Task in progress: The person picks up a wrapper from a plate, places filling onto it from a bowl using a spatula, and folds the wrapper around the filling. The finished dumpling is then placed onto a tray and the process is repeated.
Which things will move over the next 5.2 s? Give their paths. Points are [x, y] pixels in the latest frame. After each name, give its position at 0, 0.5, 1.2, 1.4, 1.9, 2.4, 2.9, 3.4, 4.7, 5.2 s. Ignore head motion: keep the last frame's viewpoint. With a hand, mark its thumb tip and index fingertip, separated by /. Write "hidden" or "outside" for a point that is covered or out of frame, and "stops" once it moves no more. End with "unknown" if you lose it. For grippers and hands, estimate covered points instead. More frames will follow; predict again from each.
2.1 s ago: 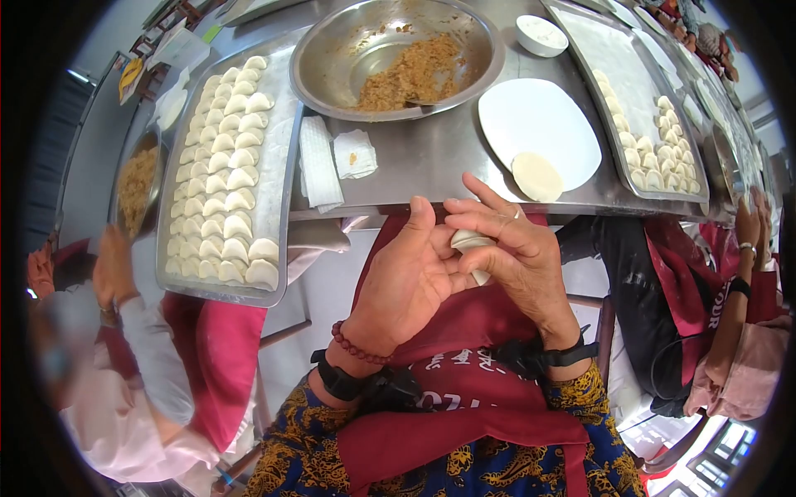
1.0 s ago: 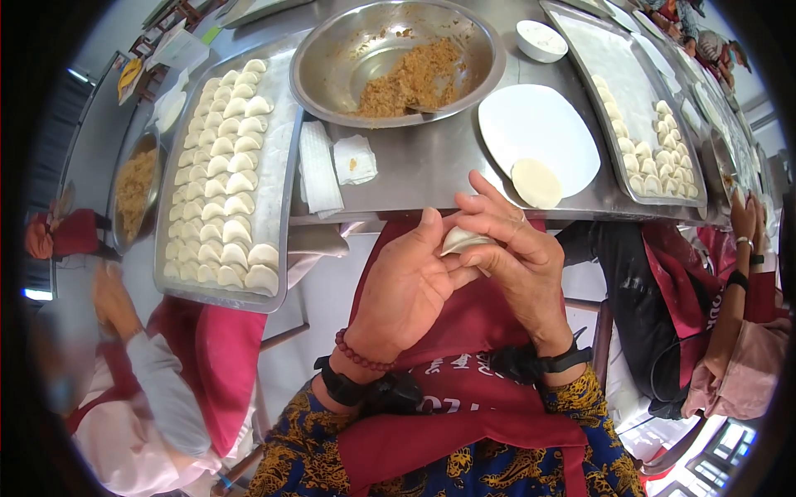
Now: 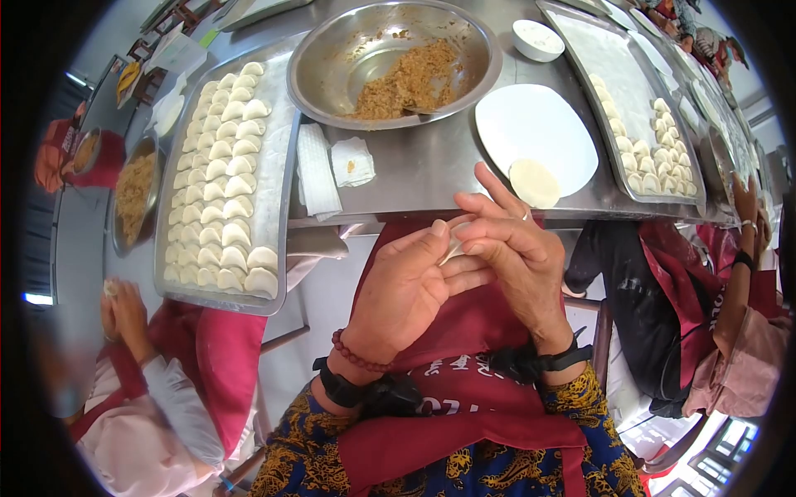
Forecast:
white crescent dumpling: [455, 244] [459, 238] [462, 227] [454, 227] [447, 223] [448, 224] [447, 235] [445, 245] [454, 210] [451, 221]
left hand: [437, 225]/[479, 221] [437, 224]/[476, 216] [418, 214]/[462, 195] [407, 214]/[456, 194] [403, 212]/[450, 192] [411, 209]/[459, 191] [401, 208]/[457, 210] [394, 203]/[459, 210] [390, 196]/[449, 180] [390, 194]/[448, 192]
right hand: [469, 242]/[460, 230] [468, 246]/[460, 224] [453, 241]/[461, 188] [451, 248]/[455, 196] [452, 237]/[451, 192] [460, 233]/[454, 218] [448, 268]/[441, 252] [454, 251]/[447, 236] [482, 219]/[485, 206] [464, 236]/[465, 194]

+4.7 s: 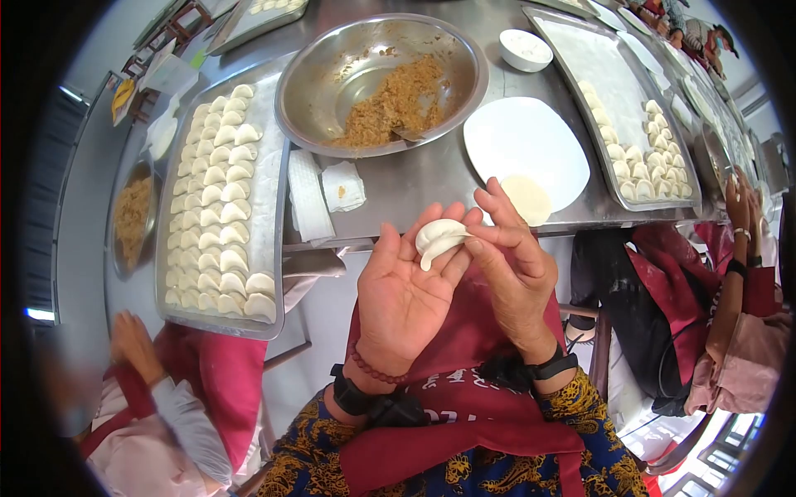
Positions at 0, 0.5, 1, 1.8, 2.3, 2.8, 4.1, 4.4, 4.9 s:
white crescent dumpling: [442, 237] [439, 247] [443, 245] [634, 132] [626, 141] [623, 148] [625, 138] stops
round dumpling wrapper: [526, 200] [526, 200] [526, 200] [526, 200] [526, 200] [526, 200] [512, 204] [476, 230] [425, 229]
left hand: [378, 224]/[436, 207] [379, 223]/[436, 217] [395, 219]/[458, 223] [404, 181]/[426, 187] [404, 180]/[426, 185] [404, 181]/[425, 186] [483, 210]/[509, 225] [463, 214]/[484, 206] [406, 217]/[428, 200]
right hand: [471, 243]/[472, 231] [453, 260]/[452, 220] [460, 255]/[448, 248] [635, 126]/[631, 121] [627, 131]/[622, 128] [620, 139]/[614, 131] [532, 230]/[531, 215] [504, 255]/[507, 232] [458, 218]/[462, 202]

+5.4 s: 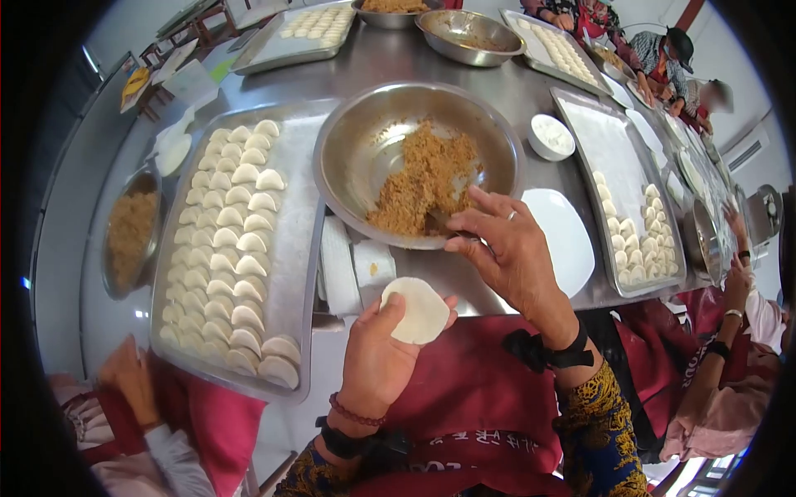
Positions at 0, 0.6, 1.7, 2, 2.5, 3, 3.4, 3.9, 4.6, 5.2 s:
round dumpling wrapper: [414, 311] [411, 288] [397, 273] [392, 272] [390, 291] [394, 307] [404, 316] [403, 317] [410, 315] [425, 320]
flat metal spatula: [445, 225] [472, 165] [457, 218] [464, 218] [438, 292] [431, 345] [429, 346] [443, 336] [476, 294] [461, 233]
dollop of brown filling: hidden hidden hidden [402, 226] [388, 284] [388, 309] [400, 320] [401, 325] [408, 319] [424, 321]
left hand: [399, 298]/[422, 286] [387, 274]/[414, 264] [361, 250]/[392, 233] [353, 253]/[388, 235] [341, 274]/[383, 261] [345, 292]/[385, 281] [353, 301]/[394, 290] [355, 302]/[396, 293] [360, 296]/[400, 288] [378, 301]/[422, 293]
right hand: [453, 249]/[458, 222] [493, 179]/[487, 166] [480, 212]/[465, 210] [510, 203]/[489, 203] [500, 313]/[483, 297] [466, 403]/[464, 385] [475, 396]/[470, 382] [486, 387]/[482, 374] [516, 333]/[511, 322] [483, 250]/[483, 220]

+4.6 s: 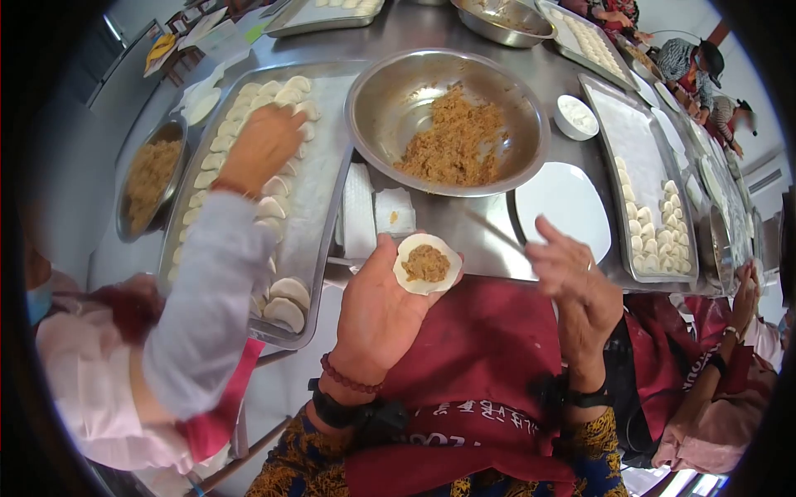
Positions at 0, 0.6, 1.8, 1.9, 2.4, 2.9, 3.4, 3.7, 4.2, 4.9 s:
round dumpling wrapper: [427, 263] [441, 270] [504, 307] [504, 308] [511, 288] [510, 296] [517, 296] [511, 307] [509, 315] [518, 324]
flat metal spatula: [498, 234] [485, 183] [478, 183] stops
dollop of brown filling: [425, 263] [441, 268] hidden hidden [515, 280] [515, 290] [521, 290] [517, 304] [514, 311] [515, 321]
left hand: [380, 235]/[420, 231] [398, 242]/[441, 240] [529, 313]/[529, 283] [530, 315]/[529, 282] [496, 292]/[508, 263] [496, 301]/[514, 271] [505, 303]/[521, 272] [513, 315]/[523, 281] [522, 322]/[522, 275] [521, 313]/[528, 290]
right hand: [534, 282]/[530, 269] [505, 204]/[507, 174] [518, 306]/[516, 295] [520, 304]/[516, 294] [530, 292]/[528, 258] [529, 296]/[513, 278] [530, 298]/[525, 279] [531, 307]/[532, 294] [531, 311]/[526, 302] [516, 327]/[517, 312]

